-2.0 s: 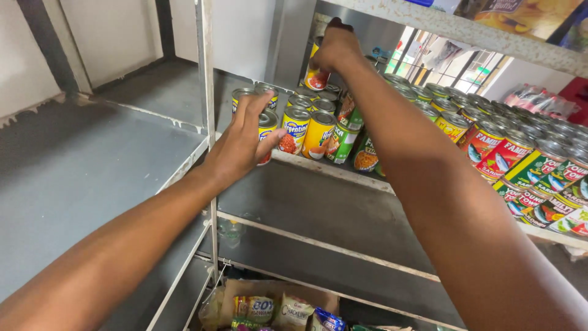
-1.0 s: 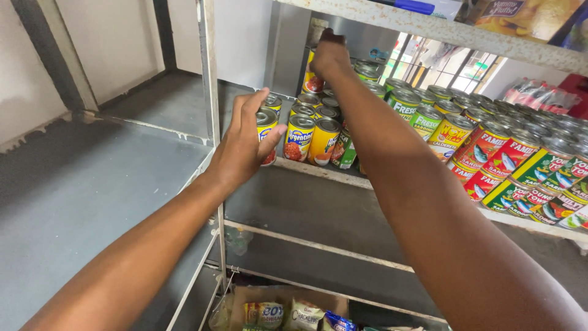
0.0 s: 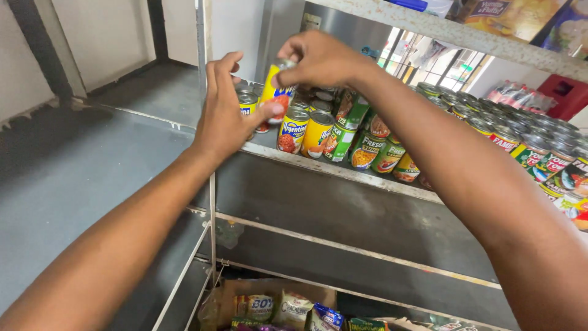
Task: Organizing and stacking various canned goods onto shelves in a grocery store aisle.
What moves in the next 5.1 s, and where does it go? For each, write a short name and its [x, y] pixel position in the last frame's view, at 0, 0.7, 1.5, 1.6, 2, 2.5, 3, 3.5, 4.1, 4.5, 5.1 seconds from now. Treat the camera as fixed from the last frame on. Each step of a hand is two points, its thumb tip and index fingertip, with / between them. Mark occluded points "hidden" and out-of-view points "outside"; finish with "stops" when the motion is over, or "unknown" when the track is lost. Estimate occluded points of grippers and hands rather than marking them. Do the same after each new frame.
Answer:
yellow Argentina corned beef can: [277, 90] [336, 78] [331, 76] [331, 78] [318, 72] stops
yellow Argentina corned beef can: [246, 107] [249, 109] [255, 100] [255, 100] [256, 96] [304, 66] [309, 74] [311, 73] [311, 75] [307, 74] [308, 65]
left hand: [282, 112]/[237, 51] [257, 131]/[256, 95] [258, 119]/[251, 82] [259, 119]/[251, 81] [262, 112]/[240, 70] [263, 133]/[258, 94] [264, 136]/[258, 96] [265, 136]/[260, 100] [265, 136]/[261, 102] [265, 136]/[260, 103] [250, 131]/[254, 106]
right hand: [282, 87]/[284, 66] [327, 63]/[345, 48] [326, 64]/[345, 49] [324, 58]/[342, 46] [258, 91]/[256, 69] [306, 58]/[307, 40] [316, 66]/[314, 49] [315, 65]/[315, 51] [316, 61]/[316, 51] [303, 58]/[306, 38] [269, 97]/[266, 85]

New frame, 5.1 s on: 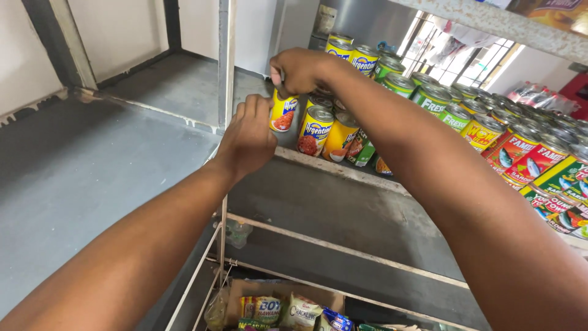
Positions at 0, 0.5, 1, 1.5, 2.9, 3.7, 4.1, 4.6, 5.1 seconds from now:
yellow Argentina corned beef can: [284, 109] [325, 83] [351, 84] [353, 84] [362, 73] stops
left hand: [265, 132]/[270, 104] [262, 134]/[268, 109] [263, 135]/[269, 113] [263, 137]/[269, 115] [263, 136]/[265, 120] outside unknown
right hand: [285, 95]/[281, 82] [317, 57]/[327, 44] [342, 59]/[357, 48] [347, 60]/[361, 51] [272, 144]/[280, 122] unknown

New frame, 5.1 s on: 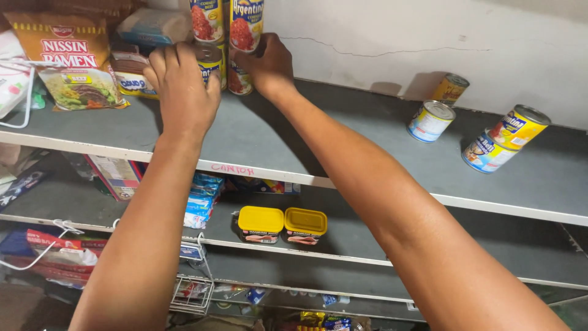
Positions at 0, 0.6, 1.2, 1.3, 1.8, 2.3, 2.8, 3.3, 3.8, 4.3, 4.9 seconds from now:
yellow Argentina corned beef can: [246, 22] [274, 25] [447, 71] [503, 87] outside outside outside outside outside outside outside
yellow Argentina corned beef can: [241, 74] [268, 89] [406, 134] [444, 145] outside outside outside outside stops
yellow Argentina corned beef can: [210, 67] [212, 80] [384, 117] [429, 123] outside outside outside outside outside outside outside
left hand: [215, 79]/[195, 55] [220, 71]/[201, 51] [379, 107]/[363, 93] [421, 115]/[406, 100] outside outside outside outside outside outside outside
right hand: [233, 52]/[257, 43] [261, 68]/[278, 49] [399, 116]/[410, 91] [438, 130]/[449, 106] outside outside outside outside outside outside outside

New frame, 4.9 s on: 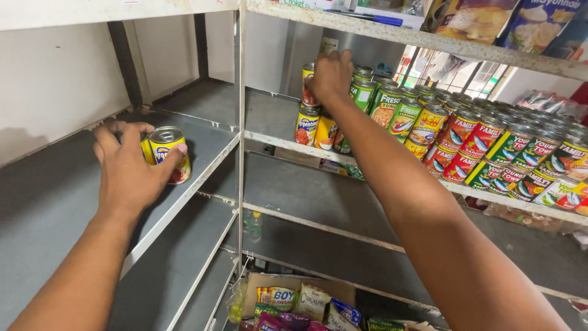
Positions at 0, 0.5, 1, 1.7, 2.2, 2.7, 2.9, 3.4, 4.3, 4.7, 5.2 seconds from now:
yellow Argentina corned beef can: [170, 155] [170, 155] [170, 155] [170, 155] [174, 155] [271, 95] [315, 97] [332, 97] stops
left hand: [183, 151]/[150, 130] [182, 151]/[149, 131] [182, 152]/[148, 131] [173, 156]/[146, 128] [162, 163]/[147, 128] stops
right hand: [307, 82]/[319, 63] [308, 71]/[315, 64] [307, 72]/[315, 64] [172, 155]/[164, 134] [163, 148]/[173, 132] [267, 77]/[277, 70] [311, 79]/[322, 71] [332, 83]/[344, 79] stops

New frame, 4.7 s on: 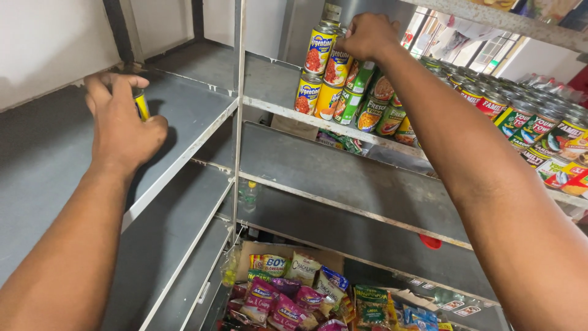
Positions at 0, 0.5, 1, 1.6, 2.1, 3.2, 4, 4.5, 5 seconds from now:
yellow Argentina corned beef can: [140, 104] [139, 104] [131, 105] [155, 92] [288, 54] [313, 60] [318, 51] stops
left hand: [155, 124]/[142, 84] [155, 124]/[142, 84] [153, 119]/[98, 79] [180, 111]/[142, 75] [192, 146]/[172, 127] [195, 146]/[177, 130] [196, 146]/[179, 131] [181, 133]/[164, 128] [77, 113]/[37, 74]
right hand: [336, 47]/[352, 42] [336, 46]/[350, 43] [308, 26]/[319, 20] [158, 89]/[171, 71] [286, 35]/[298, 29] [313, 44]/[324, 39] [333, 13]/[338, 16] [255, 54]/[260, 51] [78, 107]/[65, 59]

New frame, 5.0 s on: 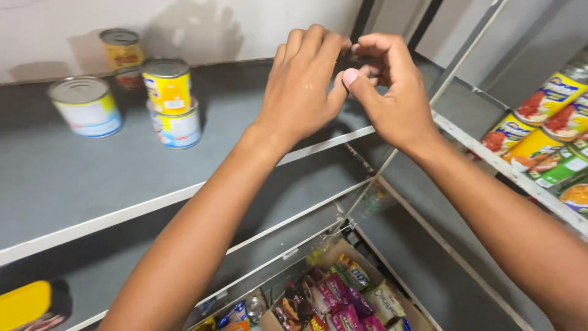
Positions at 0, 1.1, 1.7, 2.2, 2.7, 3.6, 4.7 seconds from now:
yellow Argentina corned beef can: hidden outside outside outside [300, 120] [397, 227] [365, 52]
yellow Argentina corned beef can: hidden outside outside outside [280, 241] [340, 291] [337, 113]
yellow Argentina corned beef can: hidden outside outside outside [445, 151] [432, 240] [362, 93]
yellow Argentina corned beef can: hidden outside outside outside [390, 189] [423, 300] [386, 117]
right hand: [345, 80]/[358, 48] outside outside outside [438, 149]/[395, 150] [403, 264]/[402, 231] [362, 90]/[372, 78]

